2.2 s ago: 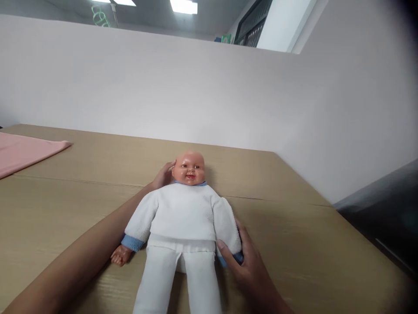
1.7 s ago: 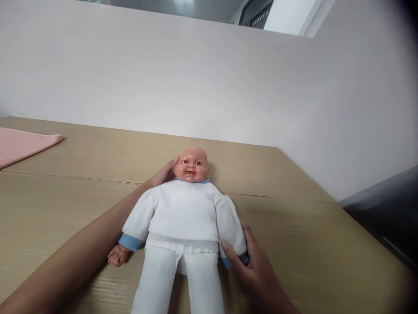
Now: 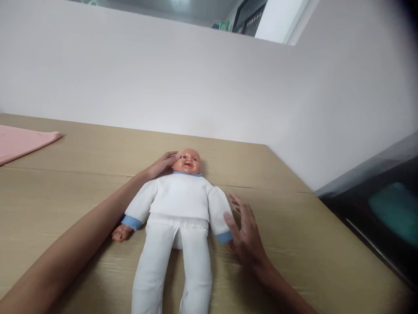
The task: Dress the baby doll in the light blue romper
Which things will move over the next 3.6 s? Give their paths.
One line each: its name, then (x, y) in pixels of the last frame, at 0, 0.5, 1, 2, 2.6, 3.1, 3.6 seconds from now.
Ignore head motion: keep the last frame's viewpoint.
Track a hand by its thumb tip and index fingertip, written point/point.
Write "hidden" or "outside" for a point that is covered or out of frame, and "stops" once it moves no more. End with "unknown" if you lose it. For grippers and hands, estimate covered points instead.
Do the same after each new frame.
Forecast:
right hand: (227, 213)/(230, 197) outside outside outside unknown

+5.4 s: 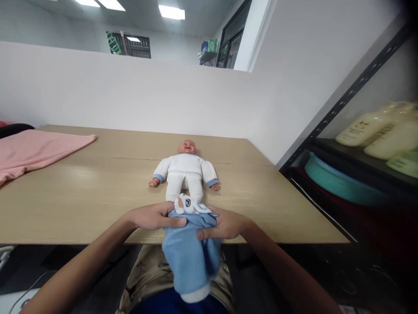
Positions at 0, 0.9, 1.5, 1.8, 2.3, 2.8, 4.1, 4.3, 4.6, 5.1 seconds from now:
light blue romper: (191, 242) (193, 233) (187, 228) (186, 223) (188, 220) (187, 224) (196, 208) (199, 207) (202, 204) (202, 200)
left hand: (188, 226)/(194, 222) (179, 232)/(188, 213) (171, 221)/(169, 213) (173, 213)/(169, 206) (178, 211)/(172, 203) (171, 217)/(170, 209) (175, 187)/(175, 181) (191, 195)/(194, 184) (201, 192)/(196, 188) (201, 198)/(199, 195)
right hand: (195, 239)/(185, 223) (200, 225)/(184, 213) (185, 216)/(182, 209) (183, 211)/(181, 202) (187, 212)/(184, 206) (183, 217)/(179, 200) (200, 197)/(200, 196) (202, 203)/(201, 197) (210, 191)/(204, 190) (210, 185)/(204, 186)

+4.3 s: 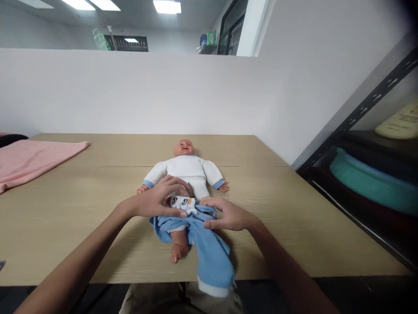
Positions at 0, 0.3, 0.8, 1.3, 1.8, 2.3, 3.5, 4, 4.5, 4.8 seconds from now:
light blue romper: (197, 232) (202, 228) (201, 222) (199, 220) (202, 219) (203, 212) (204, 234) (196, 221) (193, 222) (190, 220)
left hand: (186, 217)/(191, 199) (200, 211)/(195, 205) (199, 221)/(198, 214) (199, 215)/(204, 207) (202, 212)/(204, 211) (205, 225)/(213, 206) (201, 230)/(209, 205) (195, 219)/(202, 214) unknown
right hand: (201, 227)/(201, 215) (211, 212)/(204, 207) (210, 202)/(204, 200) (220, 224)/(215, 224) (221, 234)/(204, 221) (207, 224)/(204, 212) (215, 241)/(223, 225) (214, 228)/(215, 217) (211, 231)/(212, 212) (206, 207)/(209, 203)

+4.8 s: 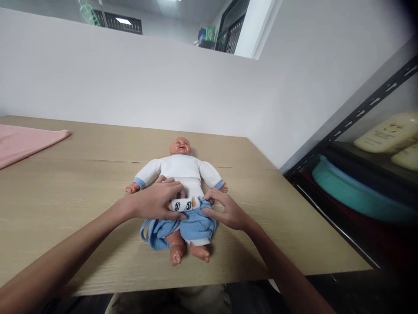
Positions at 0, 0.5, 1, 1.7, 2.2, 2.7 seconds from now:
light blue romper: (185, 222) (182, 206) (182, 199) stops
left hand: (185, 218)/(181, 203) (161, 193)/(162, 191) (167, 178)/(163, 179) (164, 173)/(162, 176) (162, 177)/(158, 181) (162, 177)/(160, 179)
right hand: (202, 209)/(204, 204) (199, 187)/(199, 187) (197, 174)/(199, 180) (194, 177)/(198, 181) (201, 175)/(201, 182) (201, 177)/(204, 180)

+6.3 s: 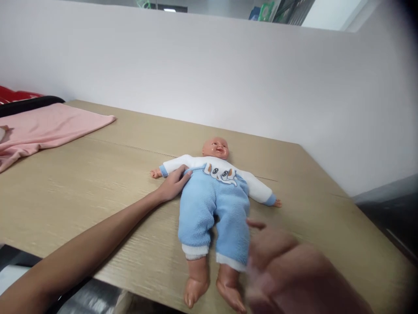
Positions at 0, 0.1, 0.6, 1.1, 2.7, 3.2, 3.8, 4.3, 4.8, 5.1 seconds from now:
baby doll in white outfit: (216, 187) (216, 187) (216, 186) (213, 180) (209, 180) (211, 181) (214, 178) (214, 179) stops
light blue romper: (215, 209) (214, 209) (215, 205) (210, 195) (207, 197) (208, 197) (212, 198) (212, 197) (208, 205) (209, 201)

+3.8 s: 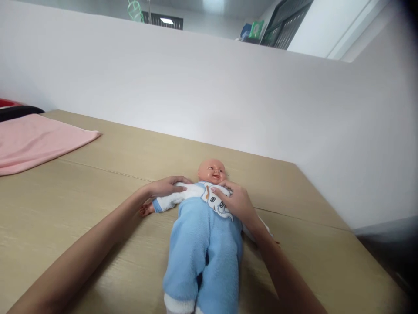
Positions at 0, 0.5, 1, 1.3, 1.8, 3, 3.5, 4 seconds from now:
light blue romper: (206, 242) (206, 248) (202, 251) (203, 251) (202, 254) (205, 250) stops
left hand: (188, 191)/(193, 186) (204, 189)/(207, 187) (237, 210)/(233, 206) (243, 221)/(240, 216) (241, 211)/(235, 204) (233, 196)/(228, 193) (227, 190)/(227, 187) (221, 188)/(225, 186)
right hand: (213, 187)/(214, 190) (251, 237)/(253, 215) (262, 217)/(271, 207) (238, 212)/(236, 201) (248, 217)/(245, 217) unknown

